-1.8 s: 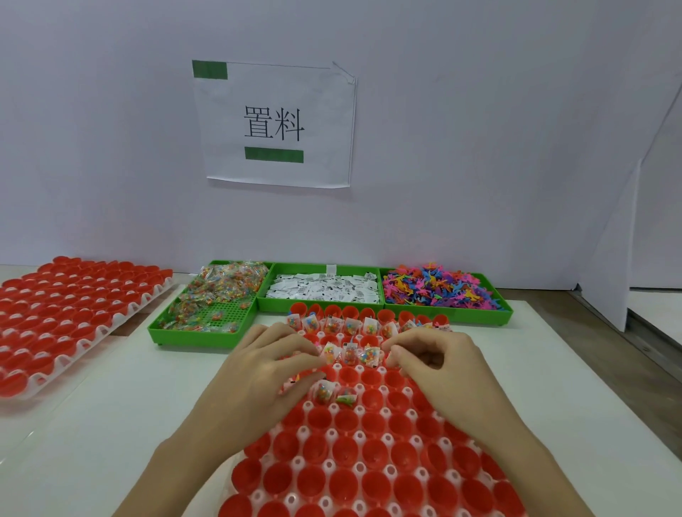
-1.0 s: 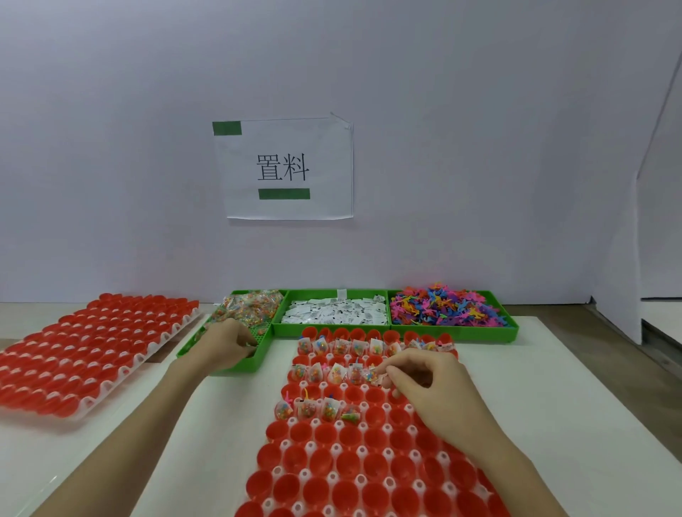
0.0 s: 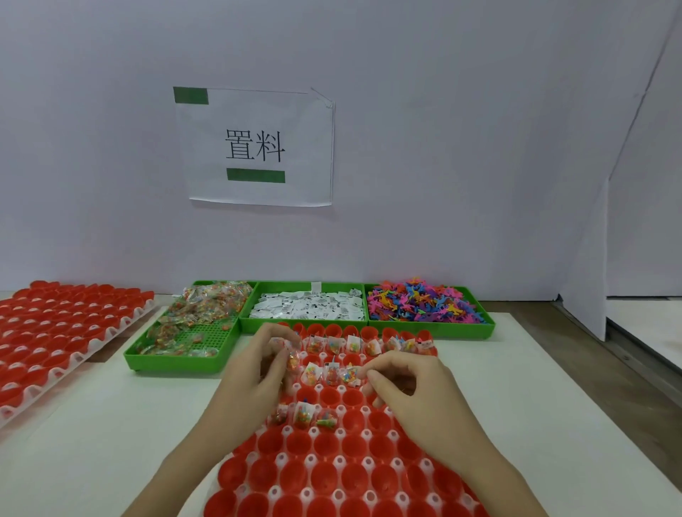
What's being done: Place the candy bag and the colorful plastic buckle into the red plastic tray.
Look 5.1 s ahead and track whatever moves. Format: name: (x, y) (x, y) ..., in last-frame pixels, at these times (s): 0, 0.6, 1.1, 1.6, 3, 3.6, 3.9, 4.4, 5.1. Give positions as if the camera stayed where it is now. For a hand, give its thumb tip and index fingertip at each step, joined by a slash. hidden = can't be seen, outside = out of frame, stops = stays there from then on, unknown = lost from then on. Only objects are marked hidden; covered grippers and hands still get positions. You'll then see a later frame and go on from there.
small white paper slip: hidden hidden hidden (348, 334) (390, 354) (371, 325) (347, 303) hidden hidden
small white printed paper slip: hidden hidden hidden hidden hidden (292, 346) (302, 354) (298, 354) (304, 367)
left hand: (283, 345)/(297, 343) (266, 366)/(276, 345) (253, 383)/(282, 336) (296, 364)/(292, 351) (281, 317)/(281, 313) (295, 362)/(297, 345) (297, 366)/(297, 347) (291, 363)/(292, 352) (298, 373)/(299, 363)
right hand: (372, 373)/(359, 379) (347, 292)/(346, 298) (337, 311)/(339, 307) (356, 330)/(356, 329) (398, 357)/(396, 347) (374, 318)/(373, 315) (352, 298)/(350, 291) (391, 315)/(389, 300) (386, 303)/(383, 301)

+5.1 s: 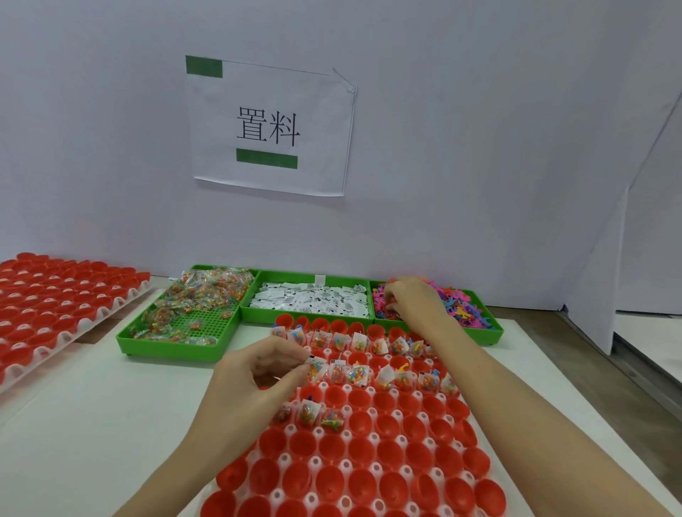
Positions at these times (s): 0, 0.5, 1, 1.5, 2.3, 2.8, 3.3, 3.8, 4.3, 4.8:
small clear candy bag: hidden hidden hidden (353, 390) (355, 410) (355, 421) stops
small white printed paper slip: (313, 365) (314, 359) (321, 361) (351, 381) (357, 407) (355, 417) stops
yellow plastic buckle: hidden (409, 289) (405, 293) (364, 377) (363, 402) (362, 411) stops
left hand: (306, 370)/(310, 360) (306, 369)/(305, 359) (313, 372)/(312, 365) (346, 393)/(341, 383) (362, 417)/(358, 402) (363, 425)/(363, 418) (364, 422)/(367, 417) (360, 415)/(367, 417) (360, 410)/(366, 403) (228, 333)/(231, 324)
right hand: (393, 301)/(390, 300) (410, 286)/(410, 279) (411, 285)/(407, 285) (367, 375)/(367, 370) (367, 406)/(363, 402) (369, 417)/(363, 415) (360, 409)/(353, 400) (364, 421)/(368, 406) (370, 402)/(365, 407) (400, 369)/(391, 379)

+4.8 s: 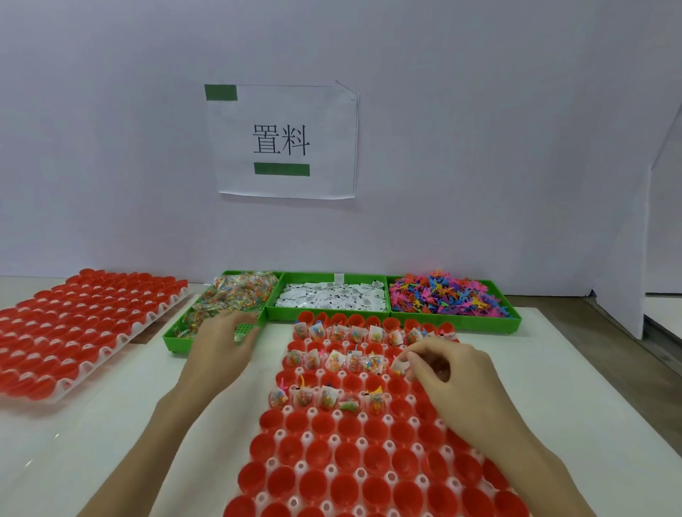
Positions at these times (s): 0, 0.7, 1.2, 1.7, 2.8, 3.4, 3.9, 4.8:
small clear candy bag: hidden hidden (227, 286) (315, 347) (320, 360) (319, 359) (321, 350) hidden
small white paper slip: hidden hidden hidden hidden hidden (352, 291) (375, 331) (310, 342)
left hand: (255, 329)/(257, 321) (238, 339)/(242, 337) (228, 310)/(237, 302) (319, 358)/(327, 338) (318, 360)/(325, 350) (319, 360)/(325, 350) (323, 359)/(324, 333) (310, 351)/(310, 337)
right hand: (408, 355)/(398, 364) (406, 356)/(398, 369) (410, 356)/(401, 368) (412, 360)/(400, 362) (334, 304)/(333, 303) (346, 288)/(350, 290) (379, 330)/(376, 325) (375, 339)/(362, 336)

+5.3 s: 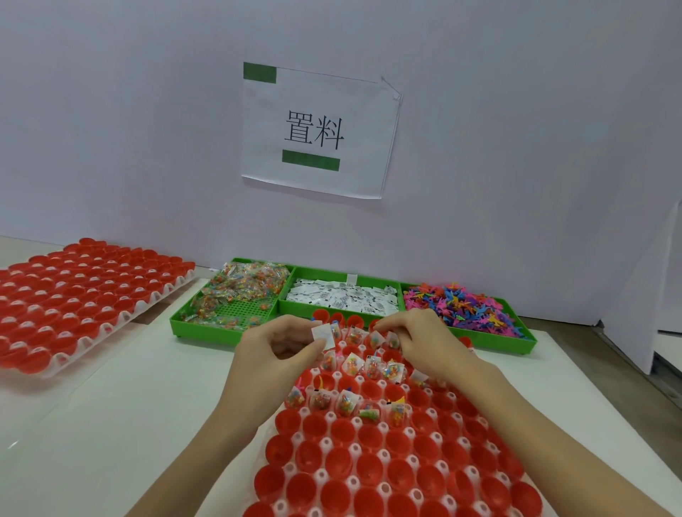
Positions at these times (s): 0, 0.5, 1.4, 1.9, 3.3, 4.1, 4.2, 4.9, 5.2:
small white paper slip: (323, 337) (326, 340) (349, 355) (392, 389) (432, 413) stops
orange plastic buckle: hidden hidden (450, 294) (399, 403) (433, 416) (430, 420) stops
left hand: (322, 343)/(322, 333) (325, 347)/(329, 331) (349, 364)/(349, 339) (395, 406)/(397, 378) (431, 412)/(437, 401) (423, 420)/(433, 408) (424, 420)/(433, 412) (426, 434)/(433, 426) (426, 427)/(433, 402)
right hand: (398, 326)/(374, 325) (442, 294)/(419, 291) (454, 290)/(455, 289) (406, 400)/(394, 389) (441, 417)/(434, 403) (438, 422)/(435, 420) (437, 420)/(430, 414) (434, 415)/(426, 411) (452, 389)/(442, 391)

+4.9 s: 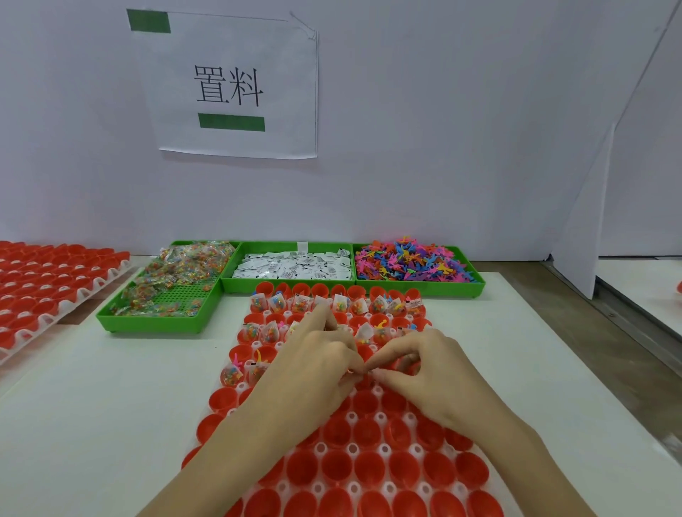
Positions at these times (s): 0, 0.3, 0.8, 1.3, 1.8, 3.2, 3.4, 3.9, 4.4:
left hand: (365, 389)/(371, 380) (364, 382)/(370, 358) (351, 365)/(360, 355) (352, 380)/(356, 367) (358, 370)/(362, 370) (366, 372)/(372, 350) (357, 364)/(365, 346) (310, 300)/(314, 297) (191, 296)/(205, 271)
right hand: (372, 369)/(362, 367) (389, 342)/(376, 346) (363, 370)/(362, 361) (370, 371)/(368, 366) (370, 364)/(363, 364) (375, 367)/(365, 363) (373, 361)/(365, 362) (387, 332)/(377, 340) (383, 334)/(374, 341)

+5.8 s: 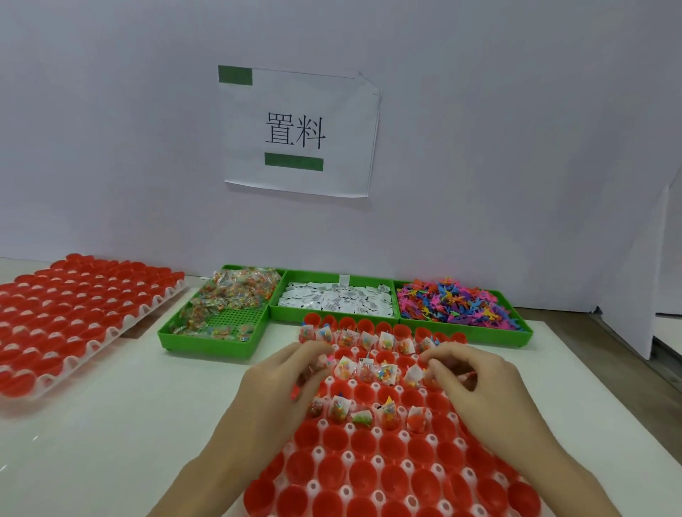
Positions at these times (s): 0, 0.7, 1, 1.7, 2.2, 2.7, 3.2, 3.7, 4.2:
small clear candy bag: (323, 364) hidden hidden (318, 349) hidden hidden hidden hidden hidden
small white paper slip: hidden hidden hidden (374, 313) (389, 399) (352, 374) (348, 369) (349, 375) (345, 374)
left hand: (332, 374)/(334, 356) (303, 380)/(313, 367) (310, 371)/(315, 361) (315, 356)/(323, 335) (381, 400)/(385, 386) (344, 383)/(346, 376) (354, 384)/(349, 369) (354, 392)/(353, 378) (351, 389)/(349, 375)
right hand: (429, 365)/(416, 362) (364, 310)/(362, 308) (368, 308)/(369, 311) (386, 308)/(378, 304) (401, 396)/(390, 383) (446, 347)/(433, 344) (444, 301)/(436, 293) (446, 302)/(446, 304) (444, 308)/(446, 308)

